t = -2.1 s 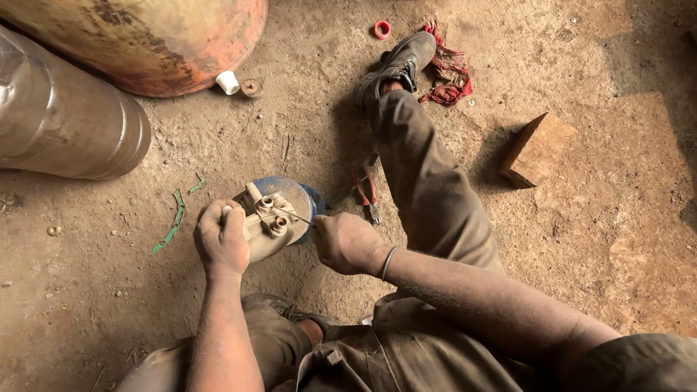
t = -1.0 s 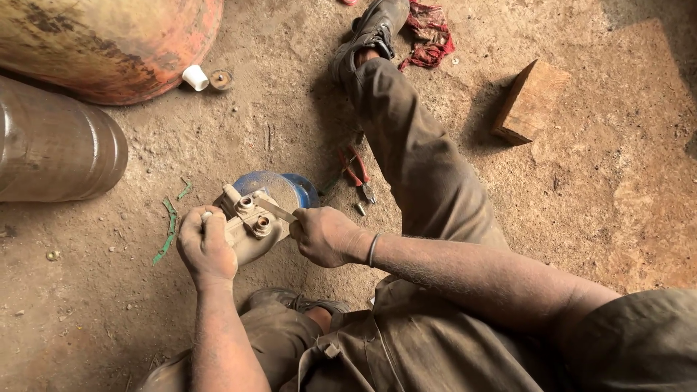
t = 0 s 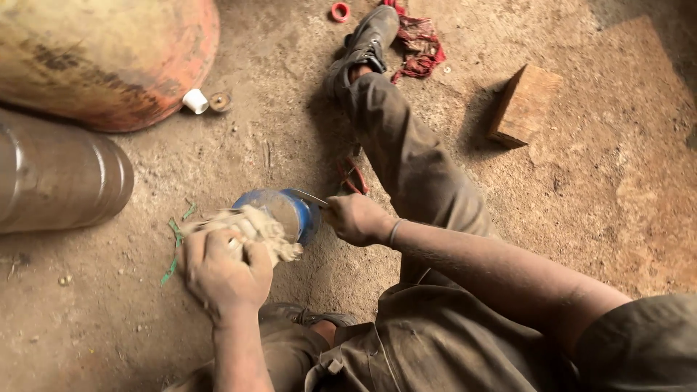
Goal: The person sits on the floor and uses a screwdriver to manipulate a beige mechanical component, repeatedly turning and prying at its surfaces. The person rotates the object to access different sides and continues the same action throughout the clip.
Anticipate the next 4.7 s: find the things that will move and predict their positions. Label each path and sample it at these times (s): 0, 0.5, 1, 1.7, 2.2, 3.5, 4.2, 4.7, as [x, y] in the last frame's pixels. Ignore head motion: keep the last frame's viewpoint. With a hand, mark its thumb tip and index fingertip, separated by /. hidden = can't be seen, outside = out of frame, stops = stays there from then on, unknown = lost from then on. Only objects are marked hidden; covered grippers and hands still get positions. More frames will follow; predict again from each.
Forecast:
beige mechanical component: [248, 232] [230, 231] [230, 226] [236, 227] [259, 234] [265, 241] stops
flat screwdriver-like metal tool: [314, 199] [325, 210] [326, 208] [325, 222] [306, 216] [286, 207] [291, 212] [288, 206]
left hand: [246, 242]/[234, 240] [238, 233]/[233, 242] [245, 235]/[236, 242] [275, 244]/[253, 221] [293, 248]/[254, 225] [282, 251]/[239, 208] [283, 253]/[236, 203] [280, 255]/[234, 201]
right hand: [326, 214]/[336, 219] [337, 226]/[343, 229] [341, 226]/[349, 232] [341, 241]/[337, 234] [337, 234]/[330, 224] [303, 225]/[311, 212] [304, 222]/[310, 221] [303, 223]/[303, 218]

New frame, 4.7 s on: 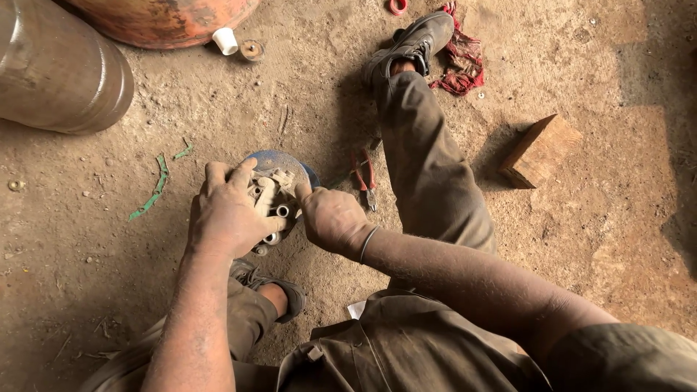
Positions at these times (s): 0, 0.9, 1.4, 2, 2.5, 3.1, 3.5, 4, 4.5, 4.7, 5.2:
beige mechanical component: [270, 207] [264, 200] [265, 201] [263, 200] [263, 202] [265, 205] [261, 205] [262, 205] [257, 207] [254, 207] [242, 210]
flat screwdriver-like metal tool: [298, 182] hidden hidden hidden [286, 179] [285, 182] [288, 180] [288, 180] [298, 174] [288, 177] [278, 177]
left hand: [281, 229]/[246, 162] [284, 216]/[233, 156] [284, 218]/[229, 153] [286, 219]/[229, 155] [285, 218]/[227, 158] [285, 223]/[235, 154] [285, 219]/[230, 153] [285, 218]/[233, 154] [280, 220]/[237, 160] [280, 219]/[241, 179] [252, 212]/[213, 168]
right hand: [310, 203]/[310, 197] [297, 190]/[308, 194] [305, 197]/[305, 191] [307, 197]/[305, 188] [307, 204]/[309, 193] [308, 212]/[321, 209] [303, 199]/[304, 192] [306, 204]/[309, 195] [314, 188]/[315, 186] [305, 190]/[300, 192] [289, 189]/[287, 191]

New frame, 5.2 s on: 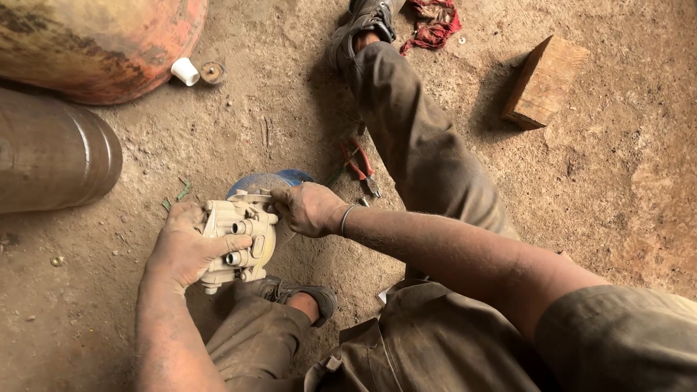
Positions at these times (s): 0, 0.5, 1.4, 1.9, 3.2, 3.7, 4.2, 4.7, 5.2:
beige mechanical component: [236, 240] [237, 240] [240, 240] [240, 238] [253, 229] [252, 229] [255, 231] [248, 232] [248, 232]
flat screwdriver-like metal tool: [262, 198] [264, 200] [272, 196] [287, 198] [277, 200] [285, 204] [278, 200] [278, 196] [303, 206]
left hand: [243, 240]/[200, 205] [245, 236]/[207, 206] [251, 240]/[232, 205] [251, 239]/[231, 205] [274, 233]/[236, 208] [276, 240]/[234, 207] [274, 241]/[237, 200] [269, 240]/[237, 205] [254, 234]/[242, 216]
right hand: [275, 207]/[276, 209] [277, 203]/[280, 209] [292, 203]/[293, 202] [313, 200]/[311, 201] [304, 222]/[306, 215] [314, 228]/[323, 222] [290, 230]/[298, 220] [296, 213]/[308, 209] [307, 225]/[308, 220]

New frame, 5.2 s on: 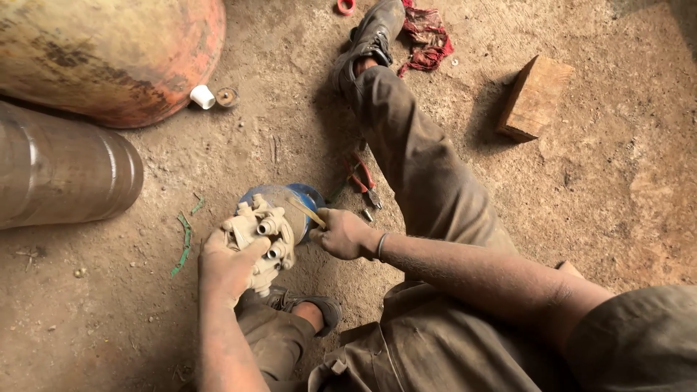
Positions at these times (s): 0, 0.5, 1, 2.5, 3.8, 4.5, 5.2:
beige mechanical component: [258, 240] [245, 226] [240, 230] [251, 227] stops
flat screwdriver-like metal tool: [310, 215] [328, 212] [306, 218] [261, 205] [255, 212] [258, 201] [261, 204]
left hand: [264, 241]/[253, 224] [218, 238]/[220, 220] [206, 245]/[195, 221] [238, 205]/[229, 218] [226, 209]/[219, 212] [229, 214]/[230, 218] [230, 215]/[229, 215]
right hand: [315, 233]/[315, 229] [339, 232]/[339, 232] [320, 231]/[323, 237] [296, 215]/[269, 194] [270, 222]/[270, 210] [276, 203]/[274, 203] [274, 212]/[291, 215]

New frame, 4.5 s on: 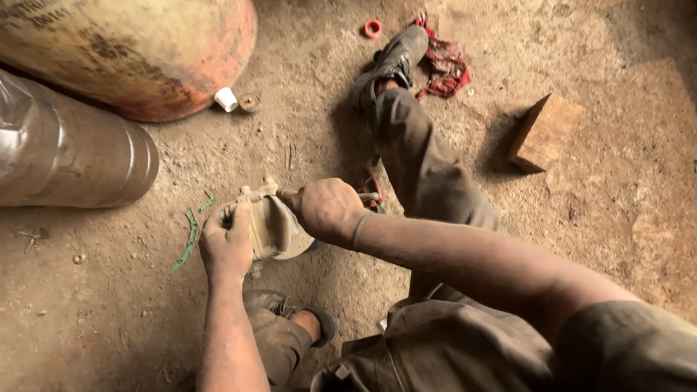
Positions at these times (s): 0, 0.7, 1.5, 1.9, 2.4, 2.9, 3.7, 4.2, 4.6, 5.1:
flat screwdriver-like metal tool: [274, 196] [277, 200] [285, 195] [289, 213] [289, 229] [284, 211] [290, 228] [298, 238] [294, 233] [287, 227]
right hand: [292, 199]/[290, 200] [289, 208]/[304, 214] [305, 197]/[292, 198] [311, 224]/[300, 215] [319, 234]/[288, 219] [316, 224]/[295, 205] [316, 232]/[295, 214] [325, 241]/[300, 226] [327, 240]/[302, 223] [318, 235]/[296, 217]

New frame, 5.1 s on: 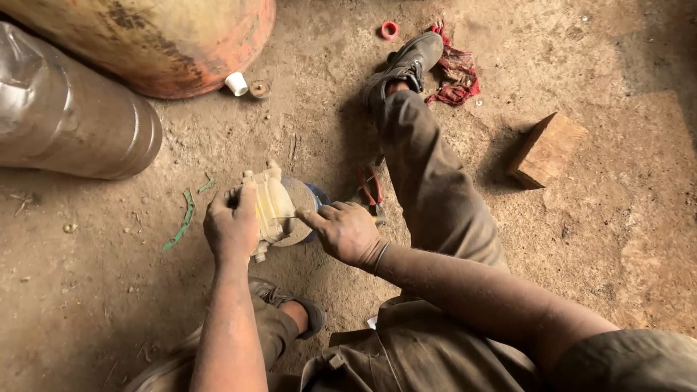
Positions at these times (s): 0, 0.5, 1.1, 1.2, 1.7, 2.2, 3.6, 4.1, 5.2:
beige mechanical component: [267, 208] [264, 208] [264, 205] [267, 205] [267, 208] [266, 210] [268, 197] [248, 209] [244, 214]
flat screwdriver-like metal tool: [292, 217] [296, 224] [307, 225] [299, 218] [296, 218] [297, 214] [335, 222] [338, 219] [291, 202]
left hand: [249, 185]/[243, 192] [247, 186]/[241, 196] [245, 187]/[245, 197] [246, 187]/[244, 195] [249, 185]/[244, 196] [248, 186]/[246, 200] [299, 210]/[264, 180] [242, 203]/[230, 193] [226, 223]/[220, 199]
right hand: [321, 227]/[301, 207] [324, 232]/[302, 212] [323, 232]/[306, 217] [327, 224]/[305, 209] [325, 221]/[302, 205] [324, 220]/[303, 204] [350, 227]/[350, 224] [351, 224]/[350, 220] [311, 226]/[296, 197]

